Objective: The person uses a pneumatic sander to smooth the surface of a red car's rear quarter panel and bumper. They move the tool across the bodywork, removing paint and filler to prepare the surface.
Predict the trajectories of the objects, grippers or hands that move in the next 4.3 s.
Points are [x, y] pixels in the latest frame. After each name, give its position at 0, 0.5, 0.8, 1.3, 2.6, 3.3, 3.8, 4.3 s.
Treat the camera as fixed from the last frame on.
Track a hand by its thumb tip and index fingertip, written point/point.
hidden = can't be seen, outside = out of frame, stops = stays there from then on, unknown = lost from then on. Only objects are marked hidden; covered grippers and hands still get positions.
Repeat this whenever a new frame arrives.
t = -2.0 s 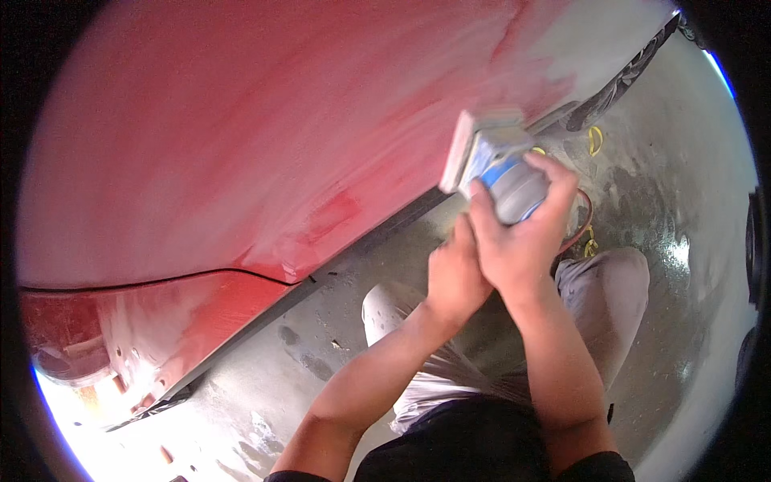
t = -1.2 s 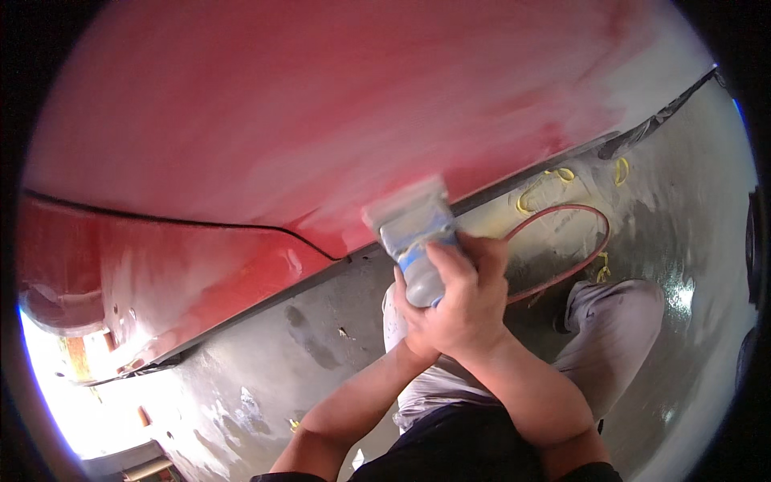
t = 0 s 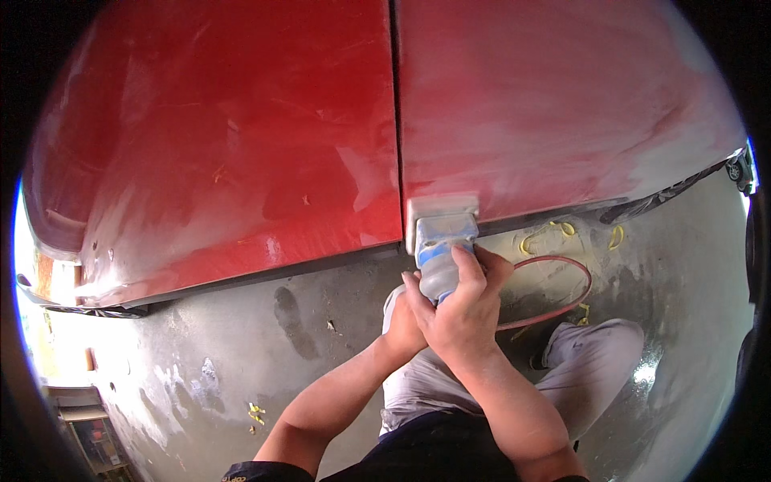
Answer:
blue and grey pneumatic sander: [442, 241] [446, 227] [452, 229] [436, 255] [570, 217] [591, 217] [557, 210] [551, 199]
left hand: [447, 296]/[451, 271] [436, 279]/[446, 258] [447, 283]/[453, 258] [434, 300]/[442, 281] [539, 282]/[536, 245] [555, 281]/[557, 243] [539, 285]/[535, 248] [546, 274]/[542, 236]
right hand: [414, 280]/[463, 244] [411, 267]/[470, 234] [418, 268]/[469, 235] [413, 286]/[446, 260] [569, 228]/[606, 220] [596, 222]/[630, 218] [568, 226]/[609, 212] [559, 220]/[609, 200]

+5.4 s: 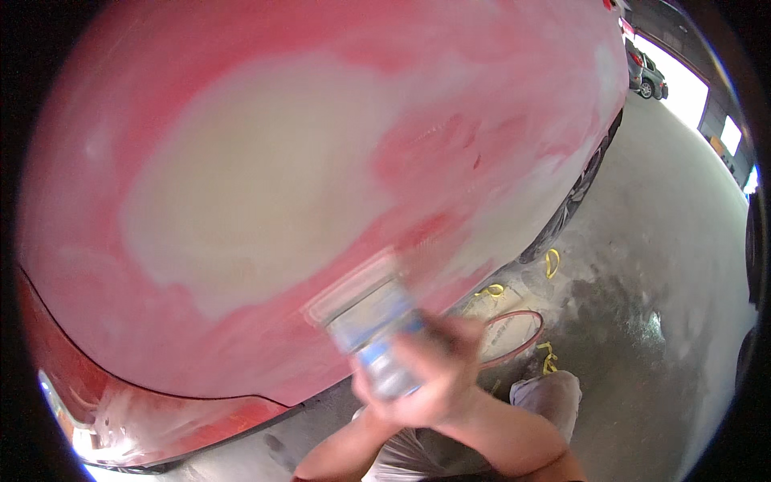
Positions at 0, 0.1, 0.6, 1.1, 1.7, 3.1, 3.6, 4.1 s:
blue and grey pneumatic sander: [373, 325] [440, 281] [347, 314] [574, 154] [411, 99] [453, 250] [588, 155] [481, 222]
red air hose: [536, 317] [536, 317] [536, 317] [516, 319] [456, 356] [519, 334] stops
left hand: [451, 357]/[439, 326] [463, 348]/[453, 315] [455, 349]/[435, 313] [438, 396]/[424, 375] [412, 443]/[407, 439] [278, 455]/[279, 443] unknown
right hand: [362, 365]/[389, 331] [415, 318]/[475, 280] [353, 363]/[374, 325] [569, 162]/[598, 146] [414, 181]/[503, 49] [434, 278]/[502, 246] [586, 157]/[610, 156] [454, 276]/[500, 225]

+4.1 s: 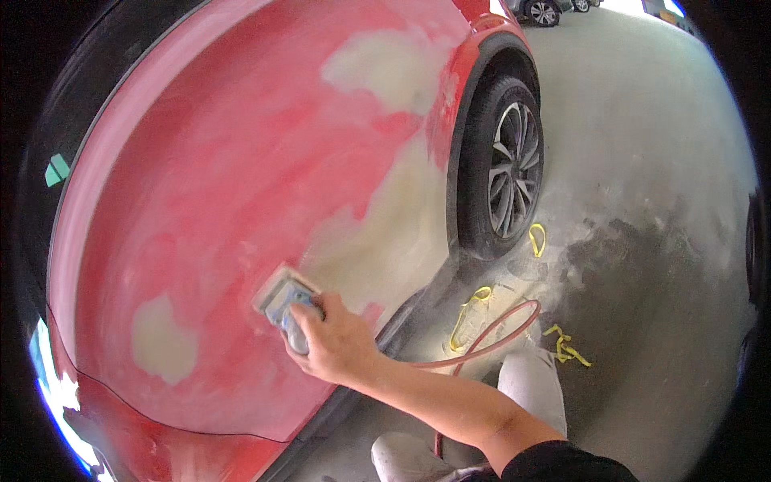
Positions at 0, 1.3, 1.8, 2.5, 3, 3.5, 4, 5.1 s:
blue and grey pneumatic sander: [290, 305] [409, 275] [406, 292] [362, 356] [333, 399] [370, 353] [337, 398] [363, 380]
left hand: [73, 405]/[62, 401] [76, 400]/[71, 402] [80, 399]/[76, 401] [76, 398]/[78, 395] [75, 400]/[70, 397] [93, 415]/[80, 413] [329, 461]/[313, 447] [400, 391]/[388, 380]
right hand: [292, 343]/[296, 305] [404, 288]/[426, 263] [401, 300]/[421, 277] [357, 360]/[382, 347] [328, 406]/[352, 394] [369, 354]/[391, 344] [331, 404]/[356, 391] [346, 407]/[341, 399]

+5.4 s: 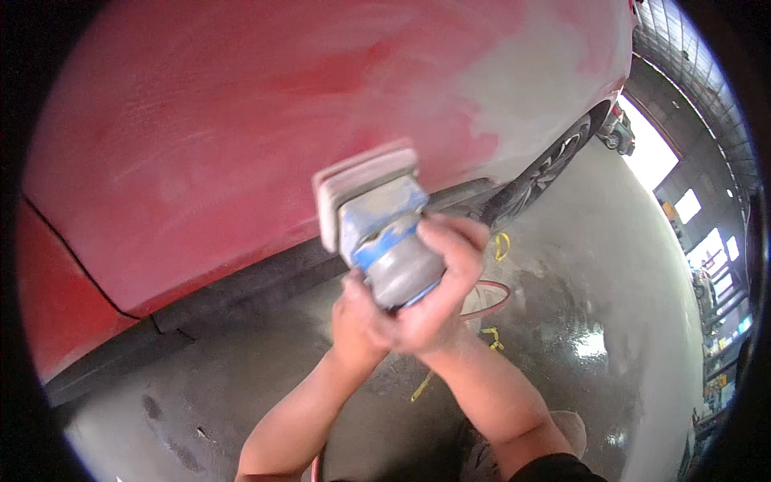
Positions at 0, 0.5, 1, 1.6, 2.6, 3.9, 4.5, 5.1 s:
blue and grey pneumatic sander: [379, 227] [477, 175] [462, 184] [448, 189] [281, 257] [370, 224] [366, 227] [354, 232]
left hand: [395, 291]/[377, 264] [450, 254]/[439, 235] [445, 275]/[430, 235] [435, 275]/[424, 236] [332, 312]/[313, 284] [371, 299]/[347, 287] [362, 306]/[333, 294] [358, 313]/[328, 298]
right hand: [347, 277]/[427, 224] [467, 201]/[520, 179] [456, 212]/[509, 188] [439, 217]/[498, 192] [267, 307]/[324, 277] [333, 279]/[416, 235] [323, 297]/[423, 243] [309, 298]/[409, 249]

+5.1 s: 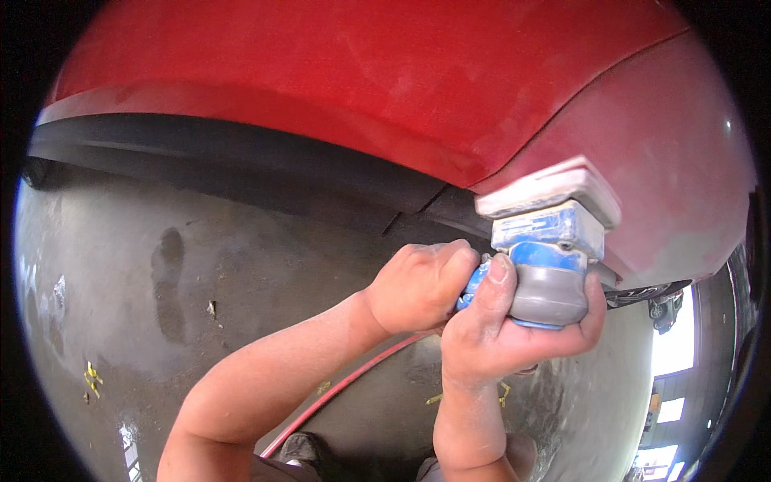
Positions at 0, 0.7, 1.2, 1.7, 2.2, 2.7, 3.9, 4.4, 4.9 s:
blue and grey pneumatic sander: [546, 239] [545, 240] [586, 261] [607, 269] [650, 336] [646, 314] [406, 396] [497, 246] [551, 230]
left hand: [471, 300]/[462, 272] [477, 300]/[473, 280] [522, 297]/[520, 284] [531, 314]/[533, 294] [529, 388]/[553, 355] [530, 369]/[543, 334] [189, 470]/[168, 470] [259, 402]/[255, 294] [372, 339]/[410, 214]
right hand: [503, 261]/[597, 276] [498, 255]/[583, 267] [580, 268]/[620, 280] [592, 300]/[647, 297] [593, 399]/[686, 403] [575, 361]/[691, 380] outside/[514, 383] [566, 359]/[546, 282] [600, 339]/[580, 280]

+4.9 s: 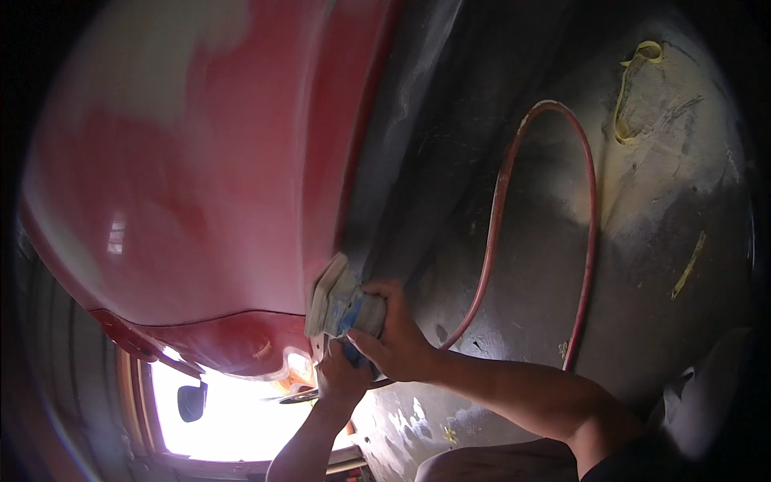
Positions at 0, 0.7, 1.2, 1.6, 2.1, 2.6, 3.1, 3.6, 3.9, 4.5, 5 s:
blue and grey pneumatic sander: [345, 307] [362, 233] [391, 118] [410, 44] [369, 207] [357, 303] [344, 329] [343, 318] [362, 245] outside [392, 148]
left hand: [367, 351]/[341, 337] [385, 311]/[347, 285] [415, 239]/[365, 211] [427, 196]/[376, 154] [393, 304]/[353, 278] [366, 356]/[350, 344] [357, 375]/[340, 369] [361, 364]/[343, 360] [380, 320]/[349, 304] [424, 179]/[327, 152] [390, 285]/[354, 262]
right hand: [353, 335]/[368, 287] [373, 267]/[404, 206] [408, 149]/[445, 89] [445, 44]/[477, 17] [381, 239]/[417, 175] [365, 324]/[384, 282] [345, 351]/[363, 317] [353, 338]/[367, 300] [373, 278]/[406, 216] outside [394, 174]/[458, 118]

